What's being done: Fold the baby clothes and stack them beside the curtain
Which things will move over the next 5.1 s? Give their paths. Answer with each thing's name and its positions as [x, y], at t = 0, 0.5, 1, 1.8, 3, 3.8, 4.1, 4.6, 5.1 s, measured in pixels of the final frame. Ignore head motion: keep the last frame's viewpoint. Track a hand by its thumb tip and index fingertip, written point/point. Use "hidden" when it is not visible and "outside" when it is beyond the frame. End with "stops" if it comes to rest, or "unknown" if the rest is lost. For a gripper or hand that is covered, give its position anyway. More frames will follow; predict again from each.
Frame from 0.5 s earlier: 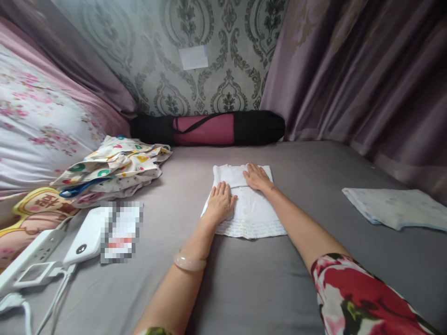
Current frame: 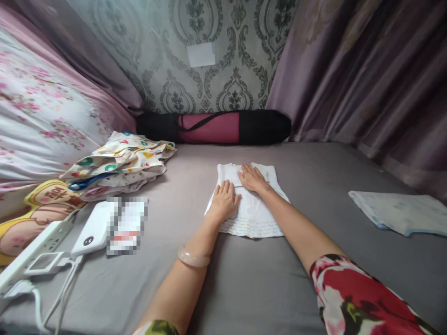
white baby shirt: [249, 201] [250, 201] [250, 201] [251, 201] [249, 200] [249, 201] [252, 203] [250, 201] [250, 191]
left hand: [239, 195]/[232, 184] [237, 195]/[231, 183] [219, 188]/[220, 190] [215, 188]/[216, 186] [236, 196]/[233, 184] [216, 211]/[208, 197] [217, 225]/[218, 214] [205, 221]/[219, 209] [216, 196]/[222, 190]
right hand: [239, 173]/[242, 167] [229, 173]/[228, 166] [230, 172]/[228, 168] [219, 173]/[217, 167] [253, 185]/[250, 176] [294, 220]/[289, 207] [300, 228]/[291, 226] [299, 223]/[284, 215] [287, 191]/[280, 189]

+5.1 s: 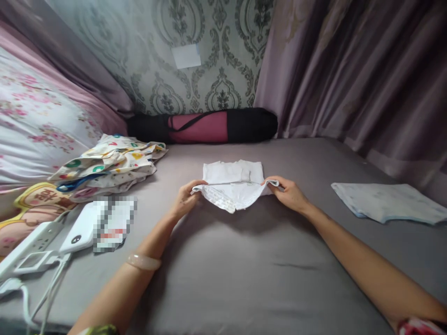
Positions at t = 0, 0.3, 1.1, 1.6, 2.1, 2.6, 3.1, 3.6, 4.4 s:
white baby shirt: [233, 185] [236, 176] stops
left hand: [201, 192]/[207, 186] [205, 177]/[210, 170] [206, 166]/[205, 168] [202, 168]/[200, 170] [201, 167]/[199, 168] [231, 171]/[231, 166] [230, 171]/[225, 164] [222, 171]/[215, 165] [212, 170]/[204, 165]
right hand: [268, 184]/[263, 183] [263, 167]/[259, 166] [261, 163]/[262, 165] [262, 163]/[264, 163] [267, 162]/[264, 164] [234, 175]/[231, 167] [239, 172]/[238, 165] [246, 171]/[248, 164] [254, 169]/[258, 163]

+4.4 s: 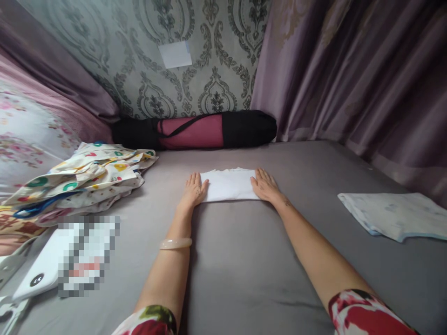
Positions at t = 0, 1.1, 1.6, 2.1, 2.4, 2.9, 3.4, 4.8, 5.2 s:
left hand: [206, 181]/[198, 174] [214, 181]/[206, 175] [225, 185]/[218, 175] [225, 185]/[218, 175] [229, 182]/[225, 173] [229, 185]/[226, 177] [221, 180]/[218, 175] [228, 183]/[226, 176] [221, 179]/[218, 173]
right hand: [253, 178]/[256, 171] [249, 180]/[253, 171] [240, 183]/[243, 174] [240, 182]/[243, 174] [236, 180]/[236, 170] [236, 184]/[235, 175] [229, 180]/[229, 171] unknown

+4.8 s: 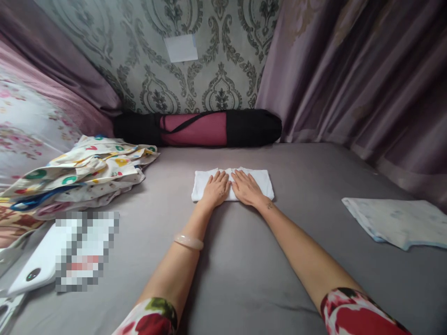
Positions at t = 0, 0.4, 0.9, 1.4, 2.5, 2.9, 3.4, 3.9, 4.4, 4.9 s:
white baby shirt: [233, 185] [232, 184] [232, 185] [233, 184] [235, 212] [234, 217] stops
left hand: [230, 183]/[228, 176] [223, 179]/[220, 172] [214, 176]/[211, 171] [205, 178]/[208, 171] [194, 217]/[202, 215] [201, 236]/[200, 235] [232, 212]/[231, 196] [233, 214]/[231, 199] [229, 212]/[224, 197] [228, 213]/[223, 199]

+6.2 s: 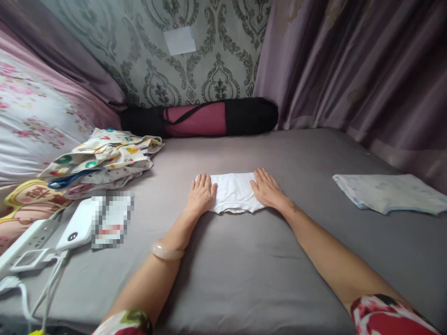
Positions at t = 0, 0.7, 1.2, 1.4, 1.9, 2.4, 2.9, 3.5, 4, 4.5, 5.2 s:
left hand: [215, 185]/[209, 177] [213, 184]/[208, 177] [212, 184]/[207, 176] [211, 184]/[207, 177] [207, 183]/[208, 177] [198, 182]/[203, 174] [187, 180]/[190, 174] [187, 180]/[187, 173] [191, 180]/[192, 180] [199, 180]/[196, 191] [206, 191]/[199, 192]
right hand: [252, 182]/[256, 172] [249, 179]/[253, 169] [246, 182]/[250, 173] [239, 181]/[243, 170] [233, 184]/[234, 175] [219, 187]/[222, 176] [208, 189]/[212, 176] [193, 191]/[198, 178] [247, 177]/[244, 167] [268, 179]/[272, 188] [259, 186]/[262, 183]

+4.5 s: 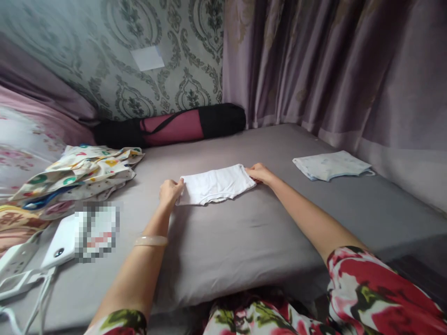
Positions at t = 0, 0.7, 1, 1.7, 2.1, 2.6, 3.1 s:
white baby shirt: [216, 184] [214, 184] [214, 185] [260, 170] [322, 158] [334, 159] [328, 163]
left hand: [183, 180]/[181, 189] [190, 188]/[184, 189] [191, 186]/[184, 187] [240, 159]/[232, 144] [296, 151]/[299, 147] [308, 158]/[309, 153] [303, 164]/[304, 160]
right hand: [243, 170]/[247, 177] [236, 176]/[238, 173] [236, 180]/[237, 175] [288, 167]/[286, 160] [353, 152]/[349, 145] [369, 149]/[361, 140] [360, 155]/[359, 147]

